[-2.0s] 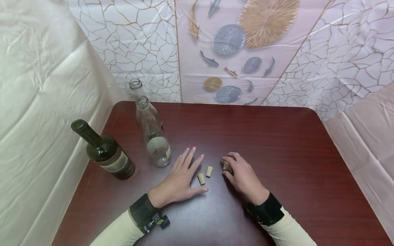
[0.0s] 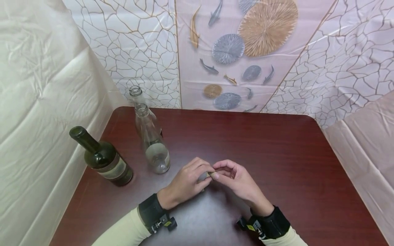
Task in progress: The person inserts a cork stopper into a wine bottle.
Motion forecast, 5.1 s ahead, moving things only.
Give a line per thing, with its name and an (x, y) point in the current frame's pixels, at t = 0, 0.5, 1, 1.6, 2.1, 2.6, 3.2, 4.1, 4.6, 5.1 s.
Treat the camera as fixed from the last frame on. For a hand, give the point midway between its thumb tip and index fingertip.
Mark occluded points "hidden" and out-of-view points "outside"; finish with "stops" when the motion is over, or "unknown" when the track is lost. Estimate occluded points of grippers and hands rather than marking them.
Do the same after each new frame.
tan cork stopper: (211, 174) (210, 172) (209, 173) (209, 170) (209, 170) (210, 170) (212, 170) (214, 166) (203, 147) (199, 123)
clear glass bottle with white label: (153, 141) (153, 141) (153, 141) (153, 141) (153, 141) (153, 141) (163, 141) (186, 140) stops
left hand: (217, 174) (212, 172) (212, 172) (198, 158) (151, 125) (153, 125) (165, 126) (192, 126) stops
right hand: (217, 171) (216, 171) (214, 173) (217, 170) (217, 171) (218, 171) (220, 171) (221, 166) (209, 146) (204, 120)

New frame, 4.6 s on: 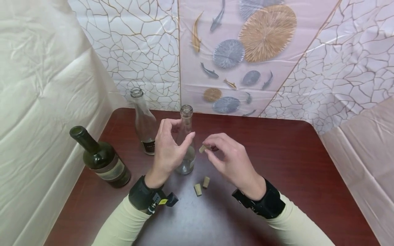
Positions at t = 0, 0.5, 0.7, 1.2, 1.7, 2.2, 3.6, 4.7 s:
tan cork stopper: (203, 148) (201, 125) (198, 118) (196, 106) (188, 104) (187, 105) (185, 108) (194, 102)
right hand: (209, 148) (205, 122) (202, 115) (196, 101) (186, 99) (186, 102) (186, 109) (226, 119)

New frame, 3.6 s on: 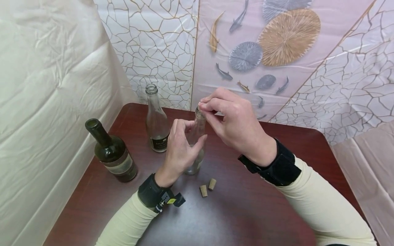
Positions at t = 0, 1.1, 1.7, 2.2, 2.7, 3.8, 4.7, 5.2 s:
tan cork stopper: (201, 108) (208, 103) (218, 99) stops
tan cork stopper: (212, 184) (212, 184) (212, 184) (212, 184) (212, 184) (213, 183) (213, 172) (212, 170)
clear glass bottle with white label: (196, 143) (202, 140) (209, 136) stops
left hand: (204, 130) (210, 127) (218, 123) (201, 140) (194, 161) (197, 165) (214, 173) (213, 172)
right hand: (204, 109) (244, 122) (244, 139) (232, 156) (226, 165) (215, 178) (217, 168) (220, 168)

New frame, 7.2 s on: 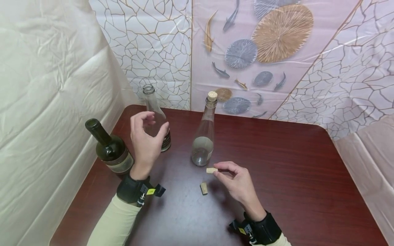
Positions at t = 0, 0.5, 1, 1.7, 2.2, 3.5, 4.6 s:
tan cork stopper: (212, 170) (212, 172) (211, 172) (211, 172) (211, 172) (210, 173) (183, 146)
clear glass bottle with black label: (156, 120) (156, 120) (157, 121) (158, 123) (160, 127) (167, 143) (166, 143)
left hand: (165, 119) (157, 104) (158, 104) (159, 107) (161, 111) (169, 128) (169, 130)
right hand: (218, 169) (218, 169) (217, 169) (216, 169) (216, 168) (215, 170) (186, 144)

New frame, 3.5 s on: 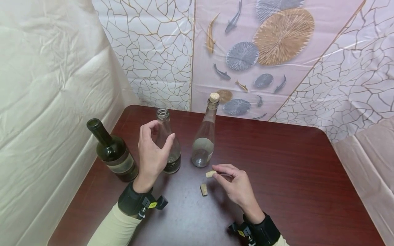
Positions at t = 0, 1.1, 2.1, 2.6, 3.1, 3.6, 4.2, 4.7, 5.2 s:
tan cork stopper: (211, 174) (185, 147) (171, 113) (162, 108) (158, 110) stops
right hand: (216, 171) (188, 145) (172, 109) (163, 102) (158, 105) (159, 108) stops

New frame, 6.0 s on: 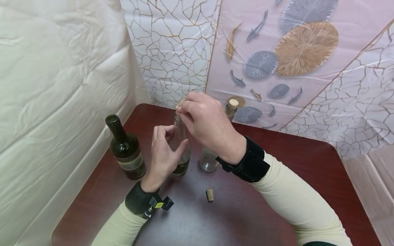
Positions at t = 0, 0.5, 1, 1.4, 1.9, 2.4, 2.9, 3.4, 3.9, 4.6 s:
tan cork stopper: (179, 109) (179, 109) (180, 108) (182, 108) (184, 101) (184, 97) stops
clear glass bottle with black label: (179, 144) (180, 143) (180, 143) (181, 143) (184, 135) stops
left hand: (185, 134) (185, 134) (186, 134) (186, 133) (189, 125) (187, 122) (182, 147) (181, 161) (191, 164) (196, 168)
right hand: (182, 110) (182, 110) (187, 114) (207, 146) (227, 155) (233, 155) (231, 164) (228, 172) (214, 187) (213, 188)

